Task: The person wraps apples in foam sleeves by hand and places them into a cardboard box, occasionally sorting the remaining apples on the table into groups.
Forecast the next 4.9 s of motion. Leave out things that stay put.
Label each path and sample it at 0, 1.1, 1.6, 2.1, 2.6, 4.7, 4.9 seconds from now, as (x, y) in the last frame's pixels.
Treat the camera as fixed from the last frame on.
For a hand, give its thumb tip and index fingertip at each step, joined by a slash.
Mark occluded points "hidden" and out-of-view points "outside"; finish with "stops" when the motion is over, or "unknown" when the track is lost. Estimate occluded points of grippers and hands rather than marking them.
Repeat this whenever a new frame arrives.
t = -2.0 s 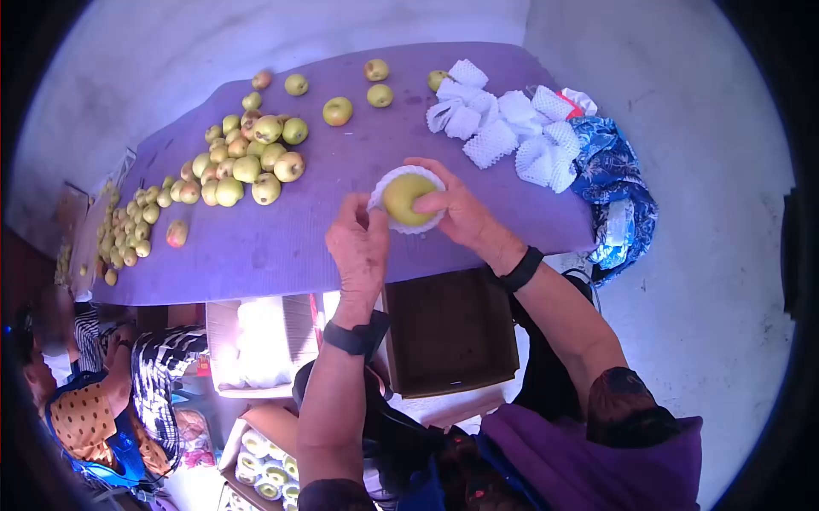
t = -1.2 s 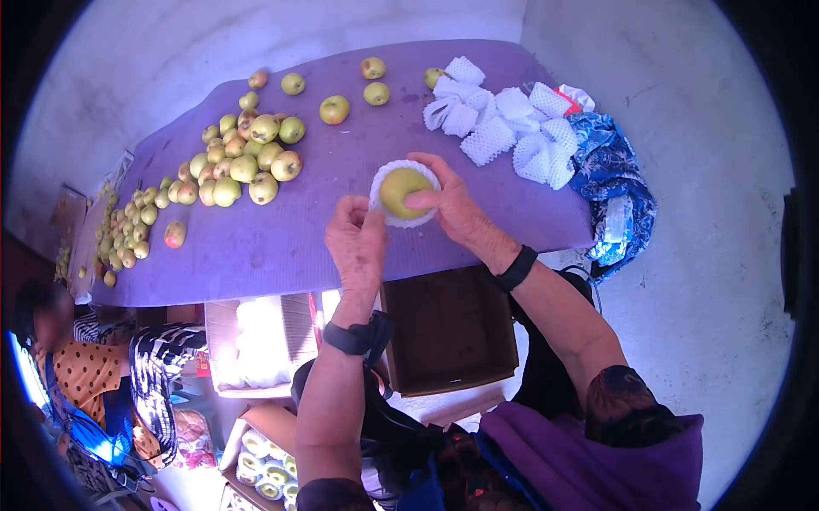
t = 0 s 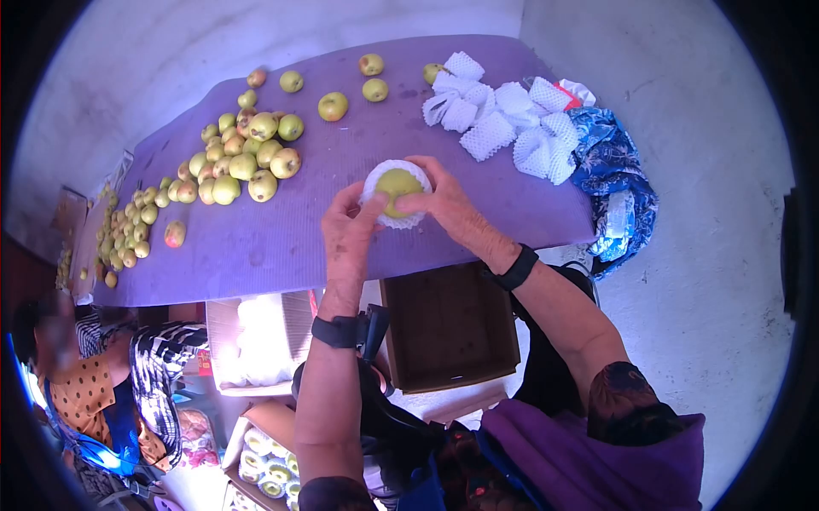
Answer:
green apple in white foam sleeve: (398, 193) (409, 214) (434, 334) (415, 296) hidden hidden hidden
left hand: (380, 194)/(370, 187) (313, 179)/(328, 179) (278, 199)/(295, 190) (241, 237)/(259, 222) (255, 243)/(275, 231) (311, 224)/(328, 222) (318, 221)/(333, 221)
right hand: (397, 205)/(405, 163) (415, 220)/(408, 188) (440, 340)/(439, 325) (412, 295)/(414, 294) (410, 295)/(414, 293) (422, 304)/(428, 290) (403, 326)/(400, 310)

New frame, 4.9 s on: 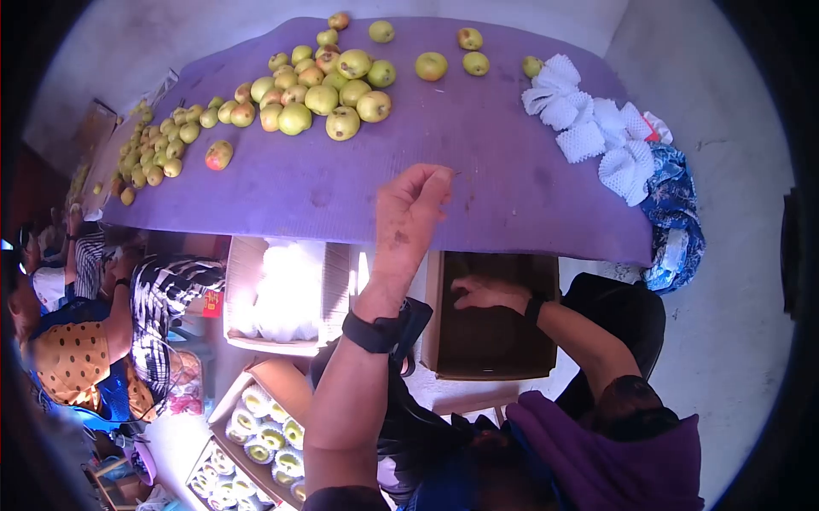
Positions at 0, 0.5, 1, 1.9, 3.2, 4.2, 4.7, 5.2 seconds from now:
yellow-red apple: (374, 106) (374, 106) (374, 106) (392, 111) (451, 168) (500, 163) (514, 157) (521, 170)
white foam sleeve: (581, 142) (581, 142) (581, 142) (581, 142) (581, 142) (587, 156) (540, 159) (550, 157)
left hand: (441, 171)/(451, 177) (422, 165)/(432, 167) (385, 155)/(397, 152) (375, 156)/(386, 150) (458, 164)/(442, 152) (509, 157)/(498, 155) (509, 150)/(518, 147) (520, 158)/(527, 152)
right hand: (458, 307)/(454, 290) (461, 315)/(451, 295) (428, 120)/(412, 89) (396, 120)/(401, 101) (487, 180)/(477, 148) (589, 162)/(587, 155) (562, 179)/(557, 166) (562, 175)/(548, 163)

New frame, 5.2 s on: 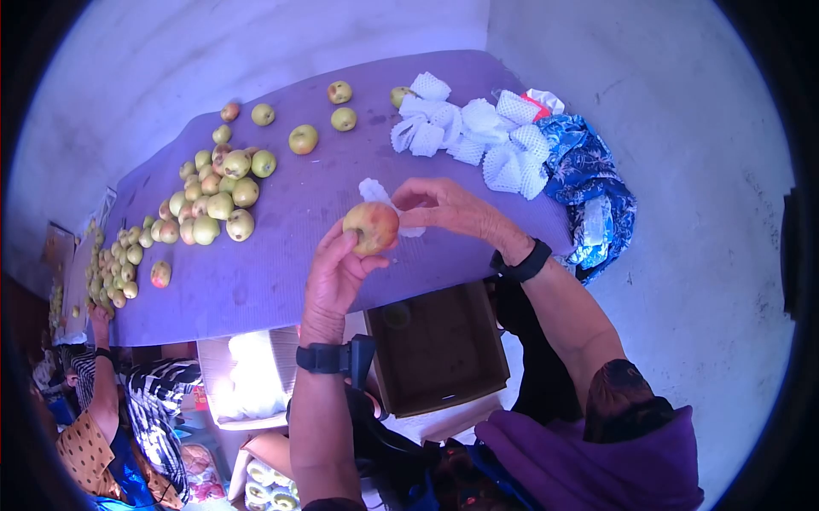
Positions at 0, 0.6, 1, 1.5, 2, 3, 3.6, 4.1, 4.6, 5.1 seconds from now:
yellow-red apple: (370, 229) (371, 237) (371, 232) (362, 228) (367, 234) (350, 238) (355, 235) (358, 240) (362, 234) (361, 247)
white foam sleeve: (389, 207) (389, 206) (392, 213) (385, 201) (361, 214) (356, 222) (358, 224) (356, 238) (359, 240) (360, 248)
left hand: (348, 228)/(369, 210) (348, 237)/(371, 217) (350, 232)/(370, 216) (346, 232)/(358, 213) (348, 239)/(357, 218) (343, 235)/(339, 227) (343, 232)/(344, 219) (328, 240)/(327, 233) (329, 259)/(331, 236) (350, 253)/(337, 227)
right hand: (404, 220)/(396, 210) (397, 224)/(398, 212) (401, 222)/(397, 215) (395, 210)/(407, 198) (380, 222)/(379, 213) (381, 229)/(381, 218) (363, 243)/(364, 221) (366, 239)/(359, 224) (368, 230)/(352, 222) (366, 240)/(363, 233)

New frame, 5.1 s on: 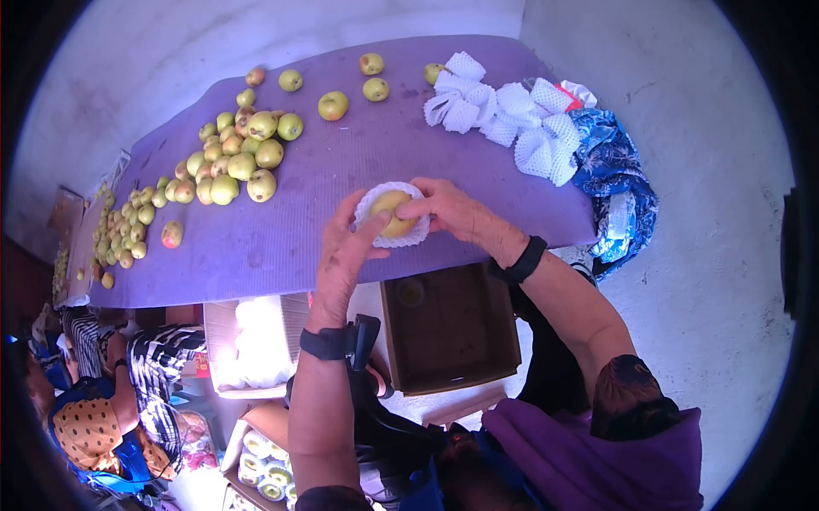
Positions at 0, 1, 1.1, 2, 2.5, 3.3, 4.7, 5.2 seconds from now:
yellow-red apple: (393, 213) (381, 218) (381, 216) (387, 205) (384, 200) (392, 212) (425, 325) (441, 293)
white foam sleeve: (393, 213) (381, 219) (382, 218) (388, 206) (386, 200) (393, 213) (426, 326) (441, 293)
left hand: (383, 218)/(369, 191) (373, 212)/(368, 184) (374, 211)/(367, 181) (350, 189)/(362, 171) (376, 202)/(369, 179) (390, 213)/(378, 186) (310, 211)/(284, 186) (307, 241)/(275, 209)
right hand: (399, 206)/(394, 200) (412, 256)/(379, 177) (402, 259)/(377, 178) (389, 235)/(393, 171) (387, 232)/(392, 166) (404, 220)/(399, 197) (441, 325)/(429, 304) (443, 297)/(445, 289)

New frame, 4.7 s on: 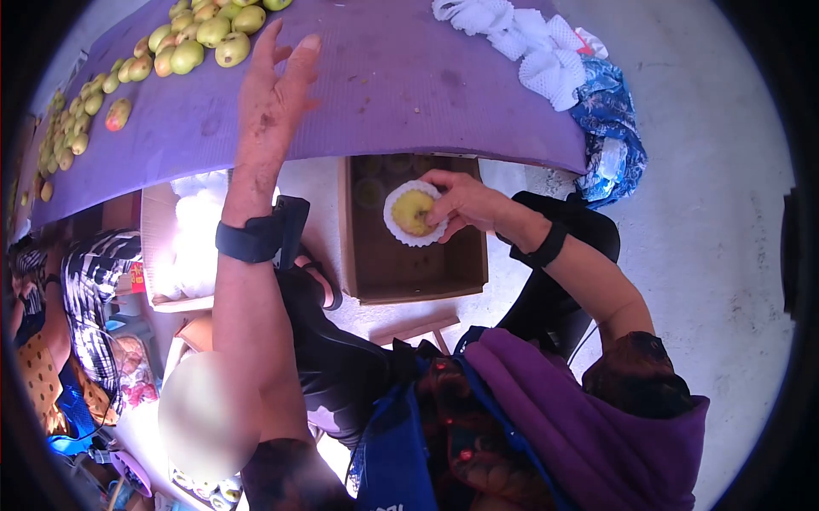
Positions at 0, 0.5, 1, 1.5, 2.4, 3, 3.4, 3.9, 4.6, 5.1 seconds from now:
yellow-red apple: (413, 212) (407, 198) (399, 201) hidden hidden (407, 185) stops
white foam sleeve: (415, 213) (407, 198) (398, 202) hidden hidden (404, 186) stops
white foam sleeve: (544, 74) (544, 74) (544, 74) (544, 74) (544, 74) (544, 74) (544, 74) (544, 74) (429, 69) (378, 88)
left hand: (317, 39)/(278, 27) (303, 73)/(262, 46) (360, 120)/(322, 79) (352, 156)/(337, 114) (344, 140)/(339, 109) (354, 125)/(353, 98) (375, 100)/(352, 108) (393, 113)/(379, 114) (412, 73)/(381, 46) (350, 97)/(339, 65)
right hand: (430, 215)/(413, 193) (407, 201)/(409, 194) (404, 188)/(401, 187) (406, 187)/(403, 186) (398, 193)/(399, 194) (403, 199)/(405, 200) (422, 194)/(428, 200) (528, 88)/(538, 79) (452, 83)/(449, 62) (407, 75)/(402, 46)

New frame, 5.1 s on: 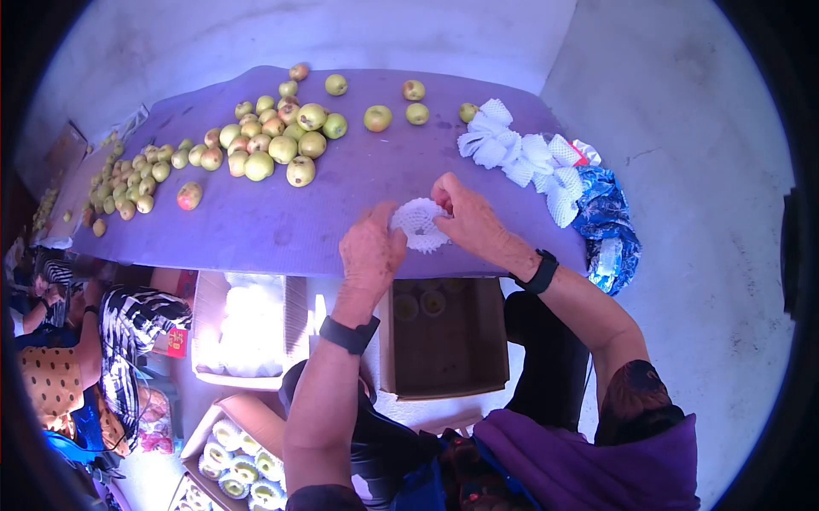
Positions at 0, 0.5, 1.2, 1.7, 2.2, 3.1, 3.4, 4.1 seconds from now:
green apple with brown spots: (301, 171) (301, 171) (301, 171) (303, 174) (317, 171) (401, 201) (404, 215) (413, 217)
white foam sleeve: (420, 225) (407, 240) (359, 245) (356, 245) (350, 240) (396, 228) (393, 227) (404, 215)
left hand: (400, 232)/(392, 207) (389, 232)/(384, 227) (344, 235)/(332, 237) (342, 235)/(331, 238) (335, 229)/(324, 229) (379, 210)/(367, 207) (377, 204)/(369, 207) (412, 209)/(383, 197)
right hand: (442, 216)/(437, 193) (418, 222)/(413, 209) (326, 185)/(319, 149) (307, 181)/(289, 157) (317, 180)/(321, 154) (410, 209)/(399, 184) (410, 228)/(406, 197) (415, 239)/(413, 197)

